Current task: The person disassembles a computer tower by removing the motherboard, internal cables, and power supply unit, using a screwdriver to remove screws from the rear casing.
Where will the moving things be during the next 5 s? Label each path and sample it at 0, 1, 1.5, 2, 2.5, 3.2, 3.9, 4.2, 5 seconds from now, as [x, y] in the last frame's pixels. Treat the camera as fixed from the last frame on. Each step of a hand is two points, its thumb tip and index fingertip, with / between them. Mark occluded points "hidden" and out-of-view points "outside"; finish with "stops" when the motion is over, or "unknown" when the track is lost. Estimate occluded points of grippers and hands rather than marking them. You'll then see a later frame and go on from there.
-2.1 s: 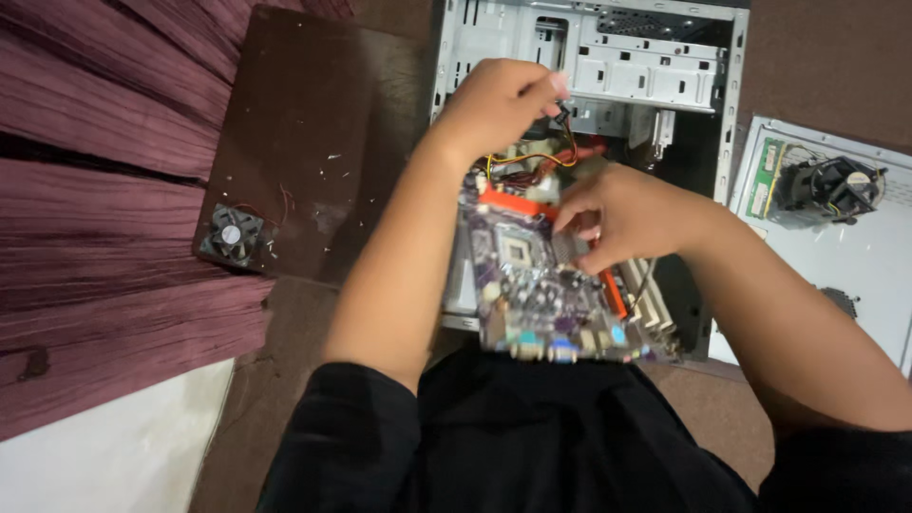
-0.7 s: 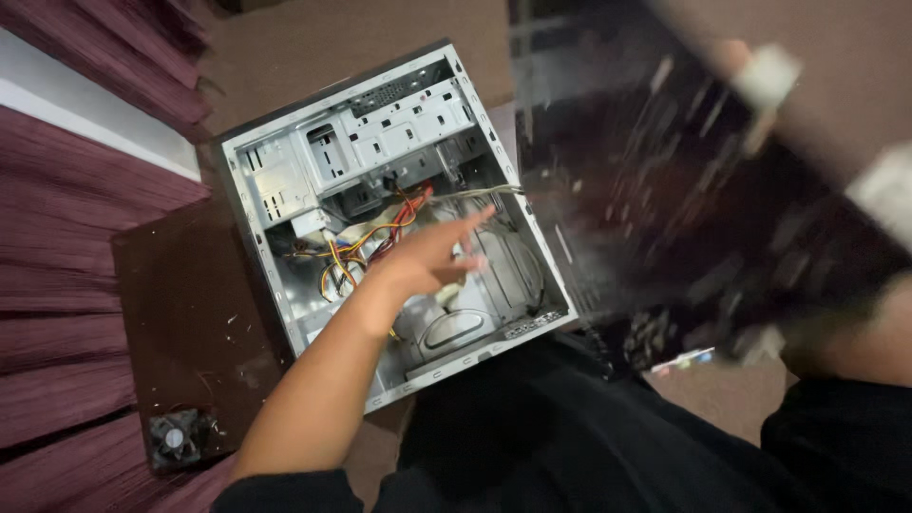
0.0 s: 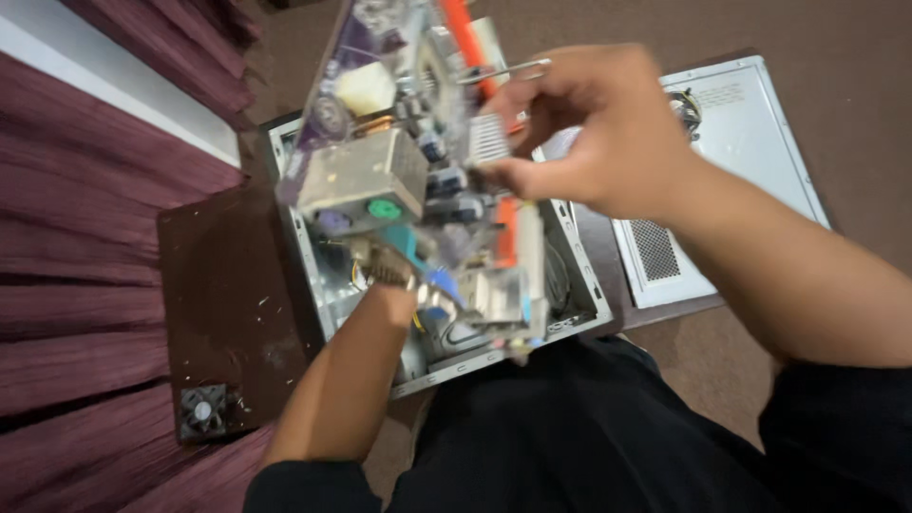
purple motherboard: [420, 178] [890, 164] [800, 148] [834, 176] [773, 187] [763, 198] [770, 217] stops
bundle of colored cables: hidden [447, 198] [466, 183] [467, 175] [471, 172] [455, 186] [408, 238] [401, 240] [416, 232]
left hand: [498, 259]/[508, 242] [518, 256]/[525, 257] [515, 239]/[521, 242] [516, 237]/[522, 242] [520, 234]/[525, 239] [519, 239]/[521, 242] [429, 217]/[458, 219] [432, 206]/[448, 211] [434, 191]/[452, 196]
right hand: [481, 173]/[498, 128] [900, 143]/outside [796, 133]/[856, 150] [835, 163]/[877, 174] [774, 183]/[806, 196] [766, 193]/[796, 203] [574, 170]/[580, 152] [626, 123]/[623, 119] [635, 179]/[655, 179]

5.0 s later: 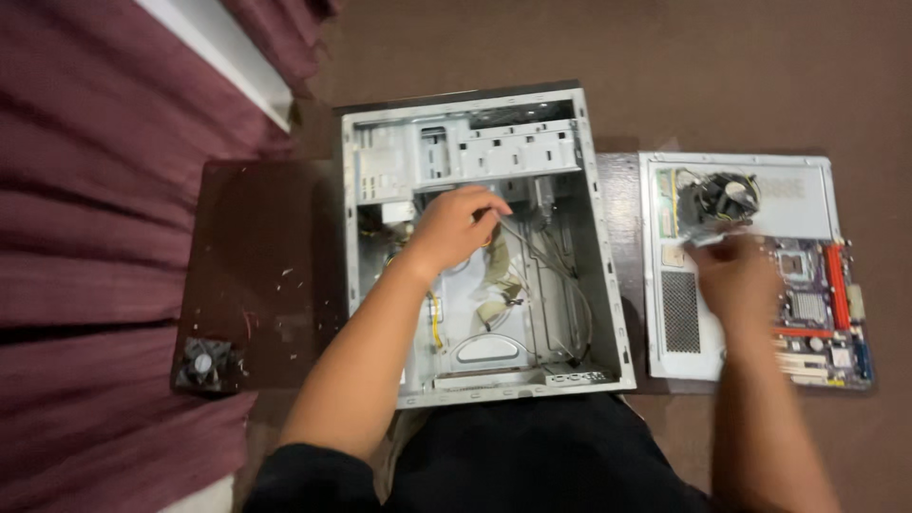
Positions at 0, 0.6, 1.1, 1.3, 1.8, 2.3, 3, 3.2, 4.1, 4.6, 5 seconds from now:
blue-handled screwdriver: hidden [631, 109] [634, 103] [625, 96] [545, 11] outside [534, 48] [537, 48] [555, 38] [564, 19] [558, 24]
bundle of colored cables: [487, 254] [437, 273] [427, 276] [433, 280] [473, 284] stops
left hand: [493, 209]/[508, 218] [485, 215]/[505, 224] [483, 219]/[504, 227] [489, 218]/[510, 223] [538, 120]/[521, 68] [563, 75]/[565, 92] [560, 61]/[551, 54] [566, 71]/[559, 26] [575, 46]/[589, 31] [565, 41]/[588, 29] [583, 46]/[585, 19]
right hand: [686, 245]/[704, 249] [658, 102]/[639, 92] [656, 96]/[641, 83] [678, 77]/[635, 78] [533, 71]/[541, 80] outside outside outside outside outside outside

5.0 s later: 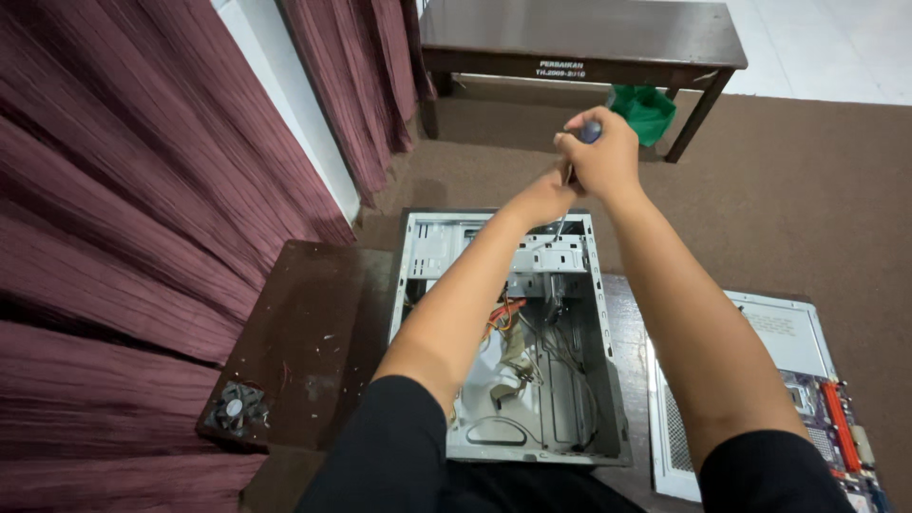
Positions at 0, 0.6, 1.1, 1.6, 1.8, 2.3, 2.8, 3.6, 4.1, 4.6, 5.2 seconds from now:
blue-handled screwdriver: [573, 168] [575, 172] [650, 175] [864, 388] [762, 433] [700, 469] [700, 433] [694, 426] [697, 428] [716, 436] [817, 504]
hard drive with green circuit board: [556, 289] [556, 289] [556, 289] [556, 289] [556, 289] [556, 289] [556, 289] [556, 289] [556, 289] [548, 303] [648, 347]
left hand: [589, 182]/[591, 167] [553, 231]/[561, 215] [562, 232]/[557, 240] [631, 239]/[623, 248] [715, 386]/[707, 389] [680, 430]/[673, 429] [553, 460]/[547, 424] [405, 384]/[377, 357] [569, 340]/[525, 323] [562, 322]/[549, 323] [672, 415]/[641, 355]
right hand: [560, 138]/[569, 128] [565, 149]/[580, 137] [644, 151]/[658, 150] [863, 356]/[880, 359] [732, 416]/[709, 413] [666, 438]/[665, 441] [679, 438]/[689, 443] [668, 421]/[686, 446] [673, 424]/[690, 444] [688, 432]/[701, 447] [796, 453]/[802, 451]

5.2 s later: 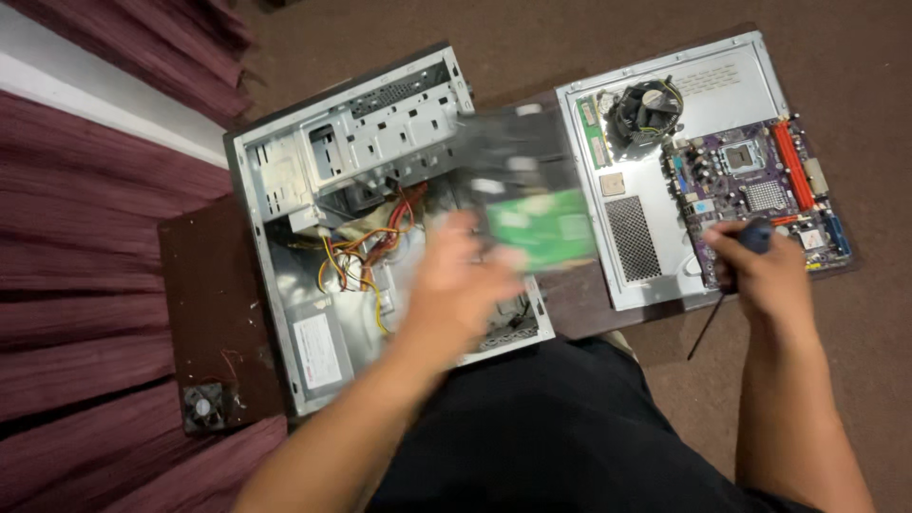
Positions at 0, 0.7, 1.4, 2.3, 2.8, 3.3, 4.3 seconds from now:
blue-handled screwdriver: [731, 278] [756, 301] [702, 234] [520, 229] [526, 133] [435, 33] hidden
hard drive with green circuit board: [524, 188] [650, 247] [585, 316] stops
open computer tower case: [382, 235] [382, 235] [382, 235] [397, 230] [409, 215] [405, 207] [430, 233]
left hand: [523, 283]/[490, 217] [640, 272]/[614, 257] [666, 319]/[623, 261] [296, 362]/[244, 335] [293, 358]/[259, 328] [273, 372]/[248, 343] [216, 220]/[214, 231]
right hand: [707, 235]/[715, 229] [736, 259]/[750, 269] [664, 238]/[684, 236] [490, 244]/[507, 221] [508, 154]/[537, 149] [423, 68]/[407, 56] [548, 249]/[562, 222]

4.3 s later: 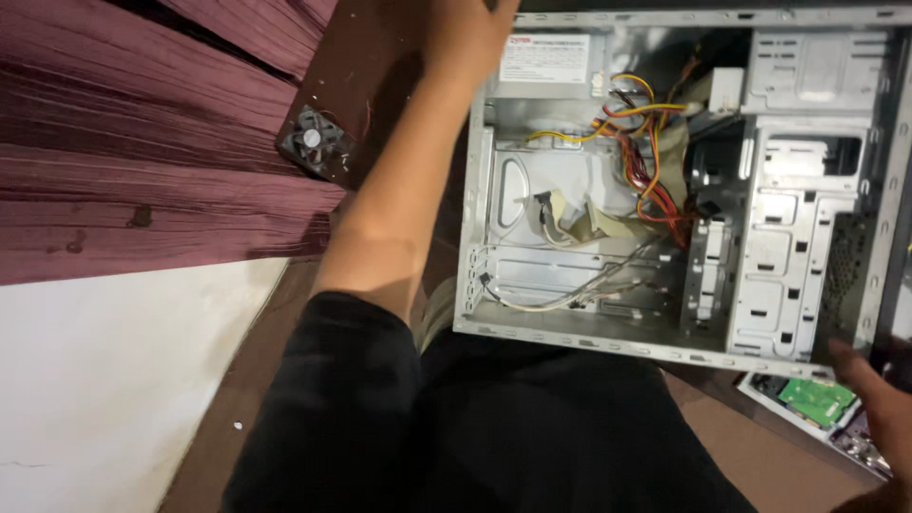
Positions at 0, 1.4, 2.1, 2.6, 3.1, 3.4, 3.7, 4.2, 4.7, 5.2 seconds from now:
blue-handled screwdriver: hidden hidden [820, 326] [831, 333] [779, 388] [597, 371] [634, 341] [639, 401] [661, 417] [633, 481]
open computer tower case: [684, 192] [681, 154] [594, 231] [600, 234] [583, 233] [561, 241] [557, 234] [562, 255] [600, 264] [590, 305]
left hand: outside outside [414, 117]/[408, 79] [415, 120]/[413, 85] [418, 106]/[410, 67] [416, 107]/[410, 63] [417, 130]/[399, 91] [419, 255]/[398, 197] [455, 277]/[437, 237] [475, 330]/[460, 274]

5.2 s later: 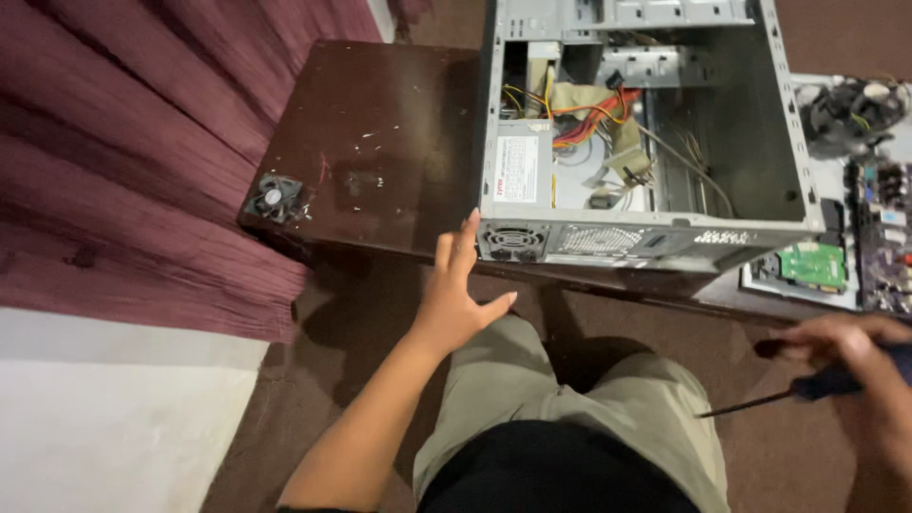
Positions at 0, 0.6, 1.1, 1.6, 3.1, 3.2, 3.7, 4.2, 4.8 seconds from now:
blue-handled screwdriver: [805, 389] [614, 382] [578, 367] stops
open computer tower case: [641, 121] [670, 154] stops
left hand: [512, 295]/[476, 214] [566, 336]/[580, 323] [577, 293]/[595, 289] [570, 289]/[590, 284] [580, 293]/[589, 288] [589, 297]/[591, 295] [579, 301]/[580, 281] [579, 308]/[584, 288] [582, 305]/[585, 295]
right hand: [829, 324]/[811, 335] [660, 416]/[649, 393] [575, 413]/[565, 385] [568, 406]/[562, 377] [574, 402]/[568, 386] [564, 401]/[579, 389] [575, 407]/[564, 386] [578, 397]/[564, 388] [569, 396]/[564, 383]

